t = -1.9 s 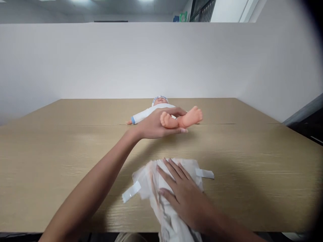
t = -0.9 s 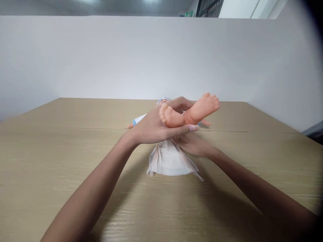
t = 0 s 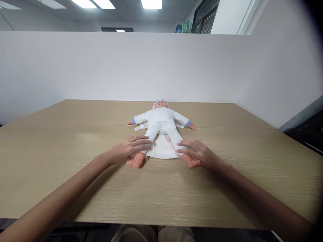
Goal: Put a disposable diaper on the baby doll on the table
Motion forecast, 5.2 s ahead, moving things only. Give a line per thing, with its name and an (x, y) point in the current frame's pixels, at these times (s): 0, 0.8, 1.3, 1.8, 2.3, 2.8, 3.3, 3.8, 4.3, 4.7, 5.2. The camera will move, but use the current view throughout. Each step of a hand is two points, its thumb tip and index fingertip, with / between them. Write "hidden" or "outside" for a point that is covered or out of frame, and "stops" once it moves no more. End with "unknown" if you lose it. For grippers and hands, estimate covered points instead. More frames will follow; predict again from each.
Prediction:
baby doll in white outfit: (161, 126) (162, 134) stops
white disposable diaper: (163, 146) (163, 147) (163, 131) (162, 127) (162, 137) (163, 141) (163, 140) (161, 137) (158, 142) (160, 142) (161, 141)
left hand: (135, 155)/(153, 150) (153, 157)/(153, 150) (154, 124)/(155, 125) (156, 114)/(155, 116) (151, 117)/(151, 118) (180, 130)/(177, 128) (178, 133)/(176, 125) (156, 129)/(157, 122) (140, 139)/(133, 141) (151, 121)/(147, 131) (152, 123)/(149, 129)
right hand: (187, 153)/(178, 152) (172, 161)/(171, 146) (176, 127)/(174, 130) (167, 115)/(167, 118) (178, 127)/(178, 126) (184, 138)/(189, 140) (177, 124)/(182, 130) (171, 141)/(168, 126) (151, 128)/(157, 129) (149, 130)/(156, 130) (158, 124)/(159, 125)

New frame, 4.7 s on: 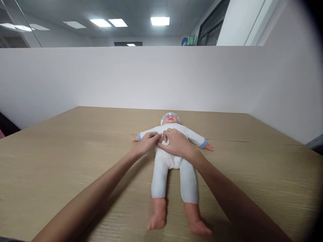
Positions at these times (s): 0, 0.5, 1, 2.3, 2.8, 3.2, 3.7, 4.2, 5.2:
baby doll in white outfit: (172, 148) (172, 148) (172, 148) (172, 148) (172, 148) (172, 148) (172, 148) (172, 148) (189, 169)
white disposable diaper: (171, 155) (171, 154) (174, 150) (173, 153) (173, 153) (173, 155) (174, 155) (174, 154) (196, 189)
left hand: (162, 132)/(156, 142) (162, 133)/(158, 139) (173, 171)/(170, 175) (168, 162)/(162, 156) (169, 163)/(165, 162) (167, 159)/(167, 157) (169, 158)/(169, 157) (167, 157)/(164, 157) (156, 154)/(147, 146)
right hand: (159, 141)/(167, 142) (169, 135)/(170, 136) (181, 177)/(180, 177) (177, 165)/(182, 160) (181, 164)/(183, 164) (181, 162)/(185, 162) (180, 165)/(182, 166) (182, 163)/(185, 164) (208, 147)/(205, 142)

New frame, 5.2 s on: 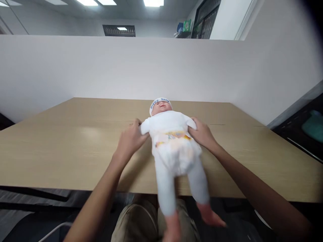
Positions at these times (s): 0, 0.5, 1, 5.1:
baby doll in white outfit: (173, 141) outside outside outside
white disposable diaper: (176, 153) outside outside hidden
right hand: (188, 127)/(187, 123) outside/(189, 236) outside (166, 240)/(163, 231)

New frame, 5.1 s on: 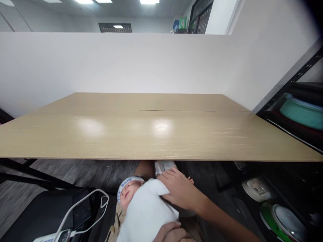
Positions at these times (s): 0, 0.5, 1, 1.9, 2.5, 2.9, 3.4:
baby doll in white outfit: (149, 218) (168, 221) (175, 180) (160, 125) (160, 112) stops
right hand: (161, 191)/(160, 186) (197, 194)/(189, 172) (196, 156)/(196, 153) (177, 117)/(179, 116) (176, 108)/(178, 107) (178, 109)/(179, 105) (182, 112)/(184, 108)

